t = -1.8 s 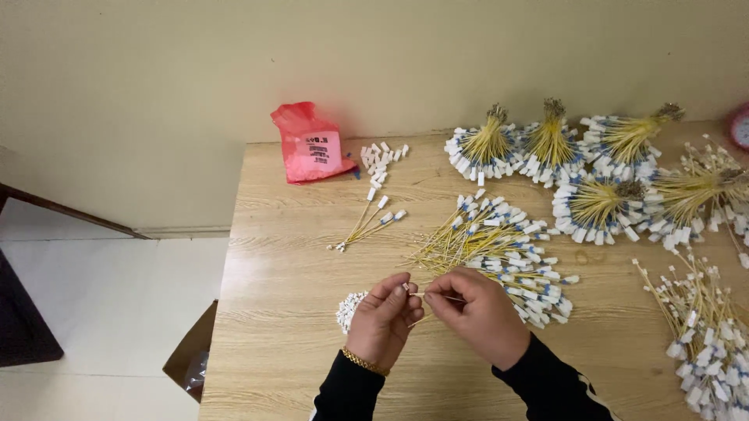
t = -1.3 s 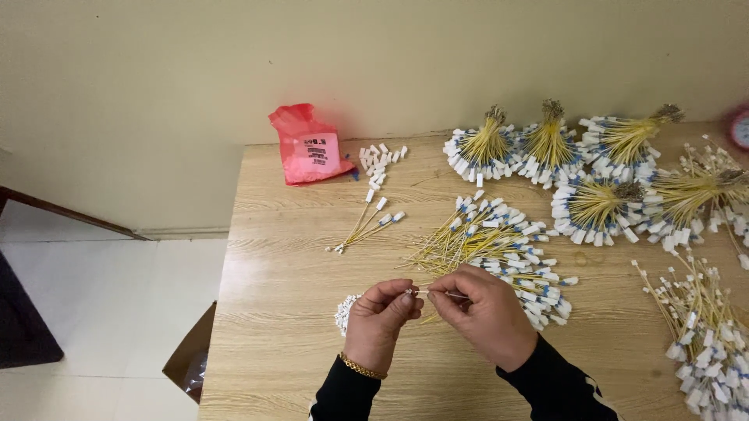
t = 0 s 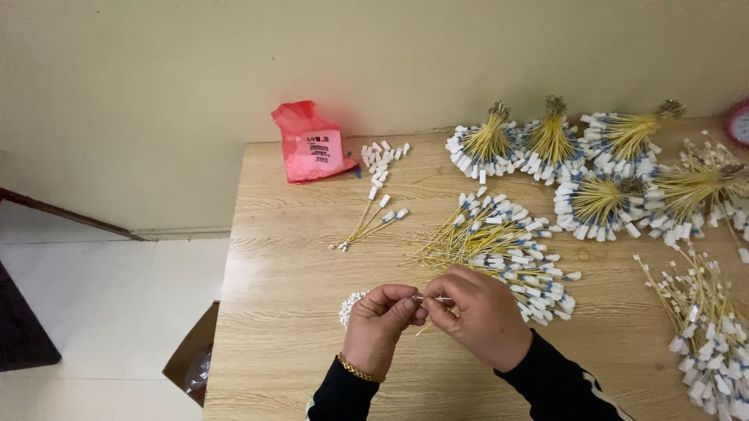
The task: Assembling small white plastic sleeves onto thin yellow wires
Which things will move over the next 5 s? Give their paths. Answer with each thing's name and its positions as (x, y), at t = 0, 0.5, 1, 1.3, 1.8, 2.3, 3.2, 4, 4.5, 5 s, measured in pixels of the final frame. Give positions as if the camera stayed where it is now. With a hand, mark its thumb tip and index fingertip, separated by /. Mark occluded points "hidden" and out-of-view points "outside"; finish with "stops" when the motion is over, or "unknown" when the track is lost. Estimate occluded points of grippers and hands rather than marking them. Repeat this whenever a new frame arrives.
yellow wire with white connector: (442, 299) (440, 300) (424, 304) (430, 302) (428, 303) (428, 297) (373, 232) stops
left hand: (415, 302)/(415, 296) (415, 305)/(414, 297) (406, 297)/(406, 289) (405, 303)/(406, 293) (408, 307)/(409, 296) (411, 304)/(411, 294) (360, 259)/(360, 252) (385, 266)/(376, 248) (402, 284)/(399, 264) (450, 269)/(448, 254)
right hand: (429, 298)/(431, 302) (426, 301)/(427, 305) (422, 312)/(418, 304) (425, 304)/(431, 303) (427, 303)/(432, 304) (431, 296)/(435, 297) (475, 246)/(467, 236) (487, 240)/(479, 237) (463, 230)/(459, 224) (463, 258)/(446, 249)

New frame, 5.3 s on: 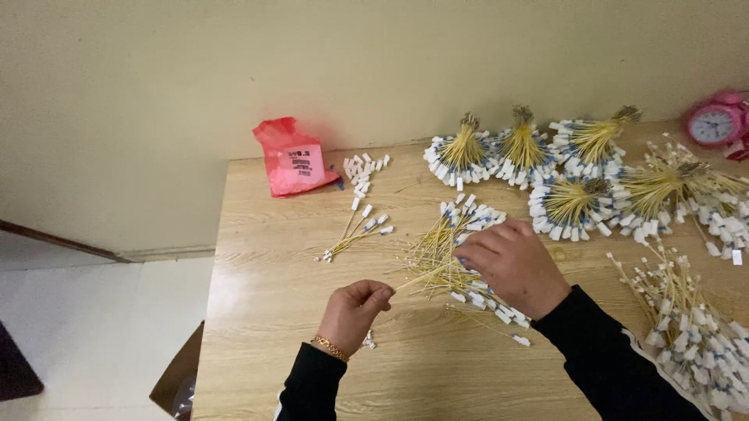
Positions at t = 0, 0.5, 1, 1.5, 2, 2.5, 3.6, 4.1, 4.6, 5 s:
yellow wire with white connector: (424, 276) (400, 322) (411, 322) (422, 314) (427, 292) (419, 293) (419, 292) (421, 293) (416, 295) (409, 297)
small white plastic sleeve: hidden hidden hidden hidden (385, 288) (395, 294) stops
left hand: (390, 292)/(392, 296) (392, 324)/(393, 328) (399, 359)/(392, 355) (378, 345)/(370, 340) (384, 294)/(385, 282) (391, 301)/(392, 289) (393, 295)/(397, 285) (396, 297)/(401, 285) (395, 298)/(396, 289) (391, 299)/(394, 290)
right hand: (466, 258)/(457, 256) (403, 319)/(411, 324) (410, 328)/(411, 335) (418, 317)/(422, 323) (412, 295)/(412, 297) (409, 291)/(410, 292) (415, 284)/(417, 288) (419, 286)/(418, 288) (407, 294)/(407, 290) (408, 300)/(415, 297)

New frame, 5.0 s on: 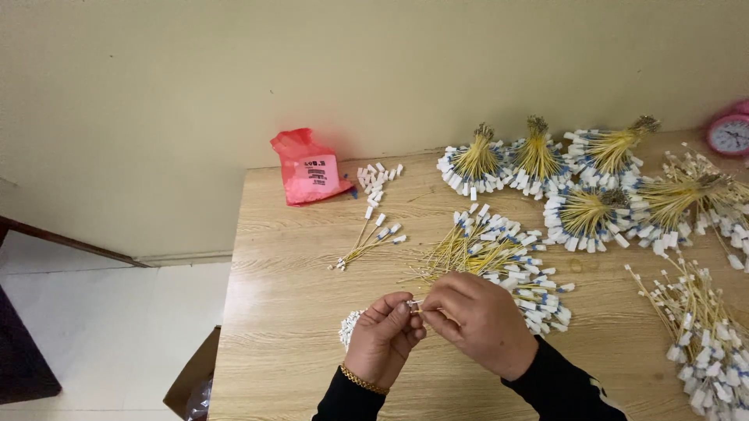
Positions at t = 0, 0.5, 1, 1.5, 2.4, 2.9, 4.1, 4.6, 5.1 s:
yellow wire with white connector: (424, 306) (423, 305) (417, 297) (379, 241) (372, 245) hidden hidden hidden hidden
yellow wire with white connector: hidden hidden hidden hidden hidden (455, 226) (425, 264) (430, 284) (437, 287)
left hand: (406, 308)/(408, 299) (407, 312)/(409, 302) (407, 302)/(409, 294) (365, 258)/(365, 251) (376, 271)/(372, 257) (410, 253)/(403, 233) (399, 276)/(399, 260) (385, 327)/(377, 317) (397, 288)/(393, 290)
right hand: (423, 310)/(430, 306) (425, 306)/(430, 308) (418, 295)/(421, 298) (470, 240)/(458, 225) (475, 236)/(466, 228) (471, 214)/(474, 221) (429, 269)/(426, 266) (428, 292)/(425, 288) (421, 289)/(424, 293)

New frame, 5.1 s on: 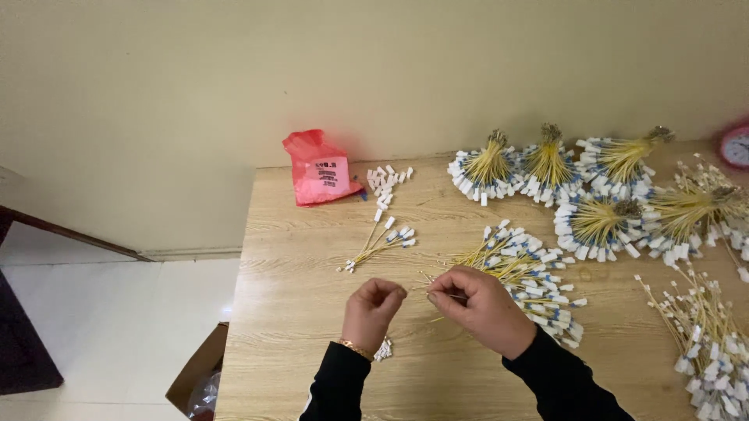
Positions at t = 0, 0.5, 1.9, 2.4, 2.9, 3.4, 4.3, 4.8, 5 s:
yellow wire with white connector: (447, 294) (453, 283) (447, 283) (438, 282) (440, 288) (440, 287) (429, 290) (390, 243) (387, 245)
left hand: (404, 292)/(400, 293) (412, 281)/(412, 271) (426, 284)/(428, 278) (417, 282)/(418, 274) (420, 284)/(419, 277) (418, 286)/(420, 278) (413, 290)/(414, 282) (377, 261)/(375, 253) (360, 254)/(358, 248)
right hand: (431, 295)/(434, 299) (440, 283)/(438, 285) (440, 280)/(444, 285) (448, 291)/(434, 294) (435, 293)/(435, 285) (439, 287)/(447, 291) (425, 290)/(431, 293) (454, 237)/(451, 229) (494, 227)/(481, 227)

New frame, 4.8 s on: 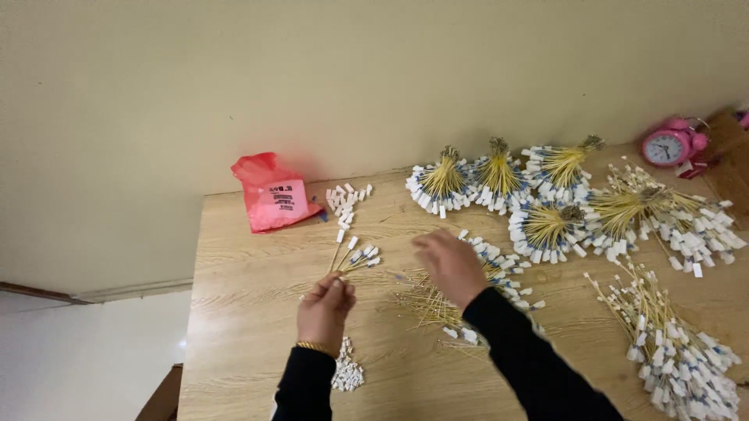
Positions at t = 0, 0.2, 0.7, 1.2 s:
left hand: (341, 284)/(339, 276) (323, 278)/(321, 271) (344, 293)/(334, 281) (451, 286)/(438, 259)
right hand: (416, 253)/(413, 245) (453, 238)/(442, 239) (455, 244)/(449, 244) (461, 269)/(454, 264)

